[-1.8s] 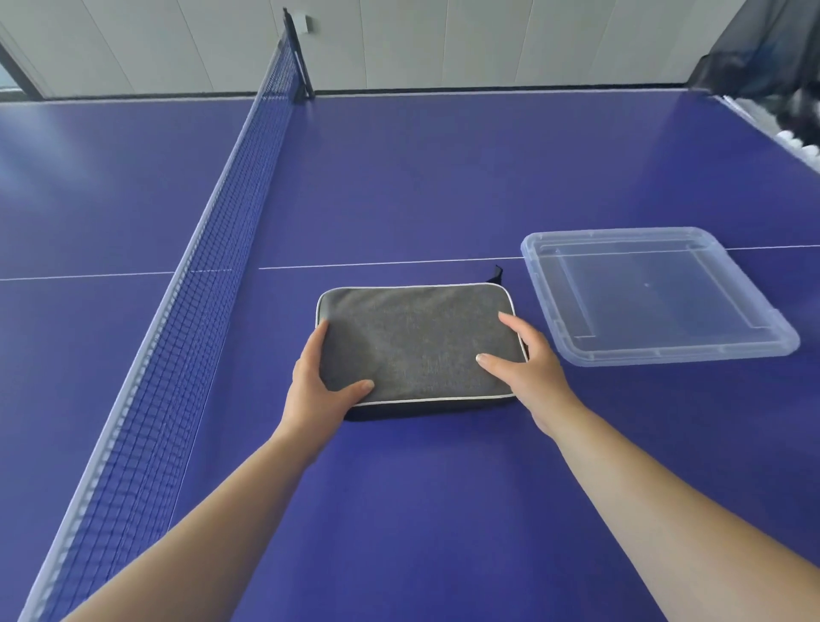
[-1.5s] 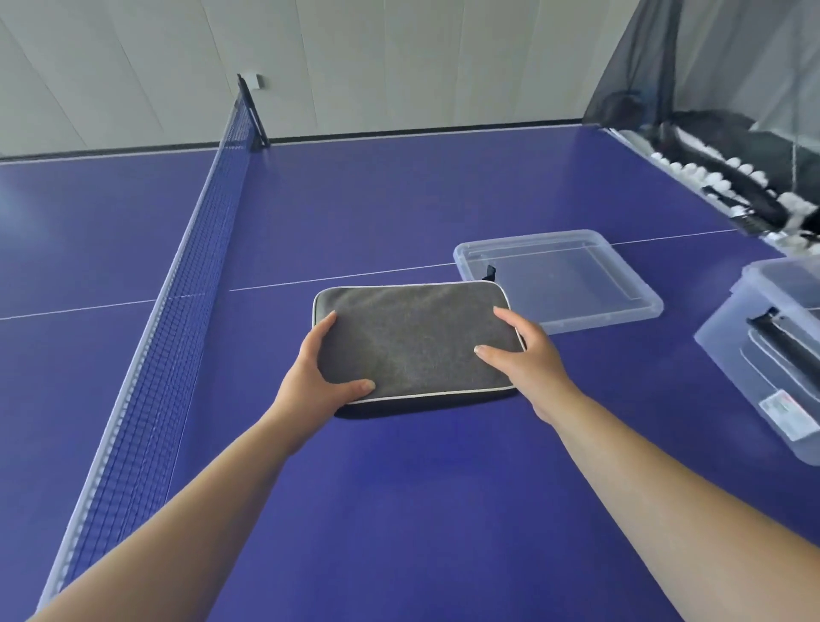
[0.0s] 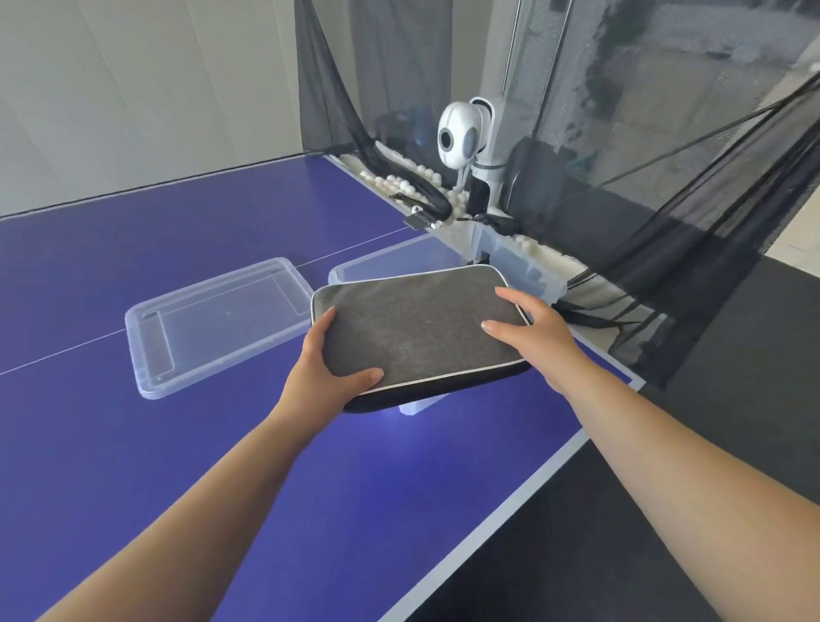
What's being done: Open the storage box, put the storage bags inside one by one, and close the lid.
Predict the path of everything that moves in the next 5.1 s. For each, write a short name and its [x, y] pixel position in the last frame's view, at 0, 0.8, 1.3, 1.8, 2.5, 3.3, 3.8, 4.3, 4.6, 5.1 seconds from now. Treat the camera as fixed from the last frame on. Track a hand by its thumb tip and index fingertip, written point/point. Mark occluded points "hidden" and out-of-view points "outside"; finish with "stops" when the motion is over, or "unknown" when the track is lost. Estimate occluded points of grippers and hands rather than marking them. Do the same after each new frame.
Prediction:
gray storage bag with white piping: [420, 335] [444, 275] [439, 301] [438, 305] [444, 295] stops
clear plastic box lid: [224, 323] [224, 323] [224, 323] [224, 323] [224, 323] [224, 323] [227, 319] [224, 319] [201, 307] [203, 281]
left hand: [379, 368]/[334, 305] [440, 290]/[397, 255] [443, 314]/[398, 283] [442, 318]/[396, 289] [341, 301]/[334, 290] [129, 348]/[109, 338] [161, 353]/[128, 343] [142, 361]/[121, 337] [96, 352]/[81, 334] [71, 333]/[56, 306]
right hand: [484, 318]/[494, 283] [492, 245]/[491, 225] [485, 281]/[478, 259] [483, 289]/[476, 265] [430, 272]/[424, 254] [271, 287]/[275, 267] [272, 298]/[301, 281] [272, 297]/[296, 282] [266, 291]/[280, 274] [294, 262]/[304, 249]

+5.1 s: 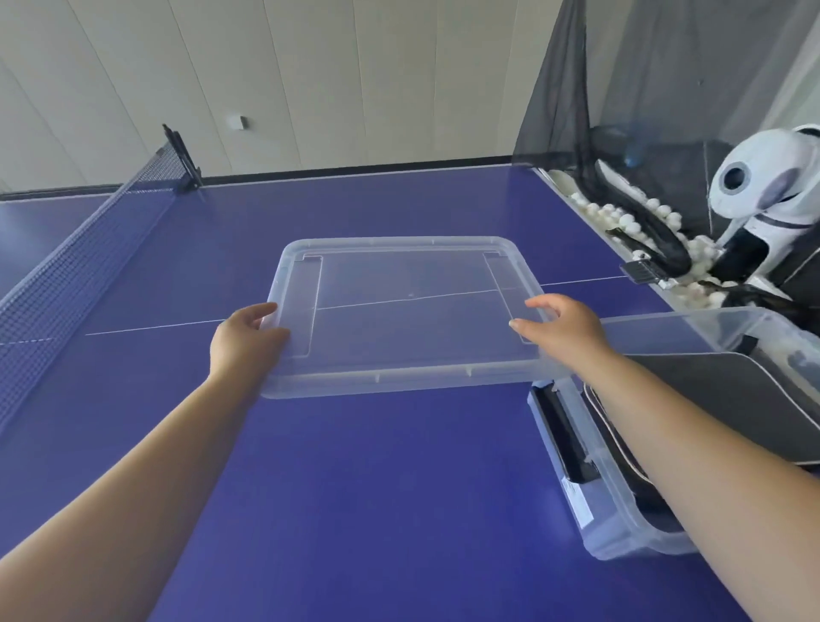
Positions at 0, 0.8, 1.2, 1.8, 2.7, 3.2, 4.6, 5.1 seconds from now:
clear plastic box lid: [410, 312] [685, 345] [798, 374] [752, 415] stops
left hand: [282, 334]/[277, 299] [521, 368]/[498, 317] [645, 415]/[604, 364] [613, 463]/[584, 413] [611, 458]/[583, 408] [605, 452]/[548, 417] [626, 438]/[563, 397] [772, 403]/[724, 358]
right hand: [514, 316]/[527, 299] outside outside outside outside [809, 411]/[789, 371] [610, 397]/[600, 357] [793, 371]/[773, 343]

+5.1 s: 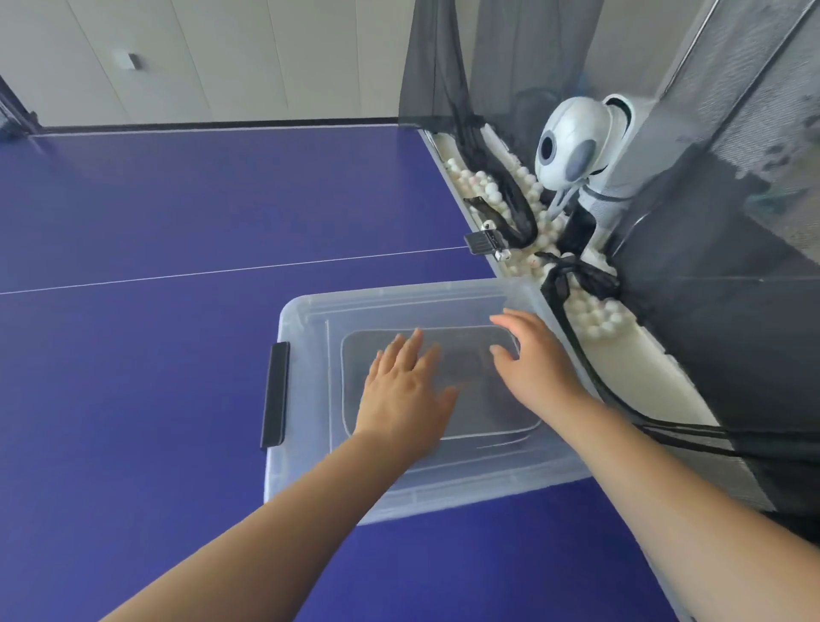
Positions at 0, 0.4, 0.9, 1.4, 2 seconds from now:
left hand: [454, 378]/[434, 335] [522, 368]/[501, 325] stops
right hand: [496, 346]/[491, 318] [559, 352]/[575, 324] [555, 344]/[591, 331] [535, 356]/[574, 357] [535, 359]/[572, 358]

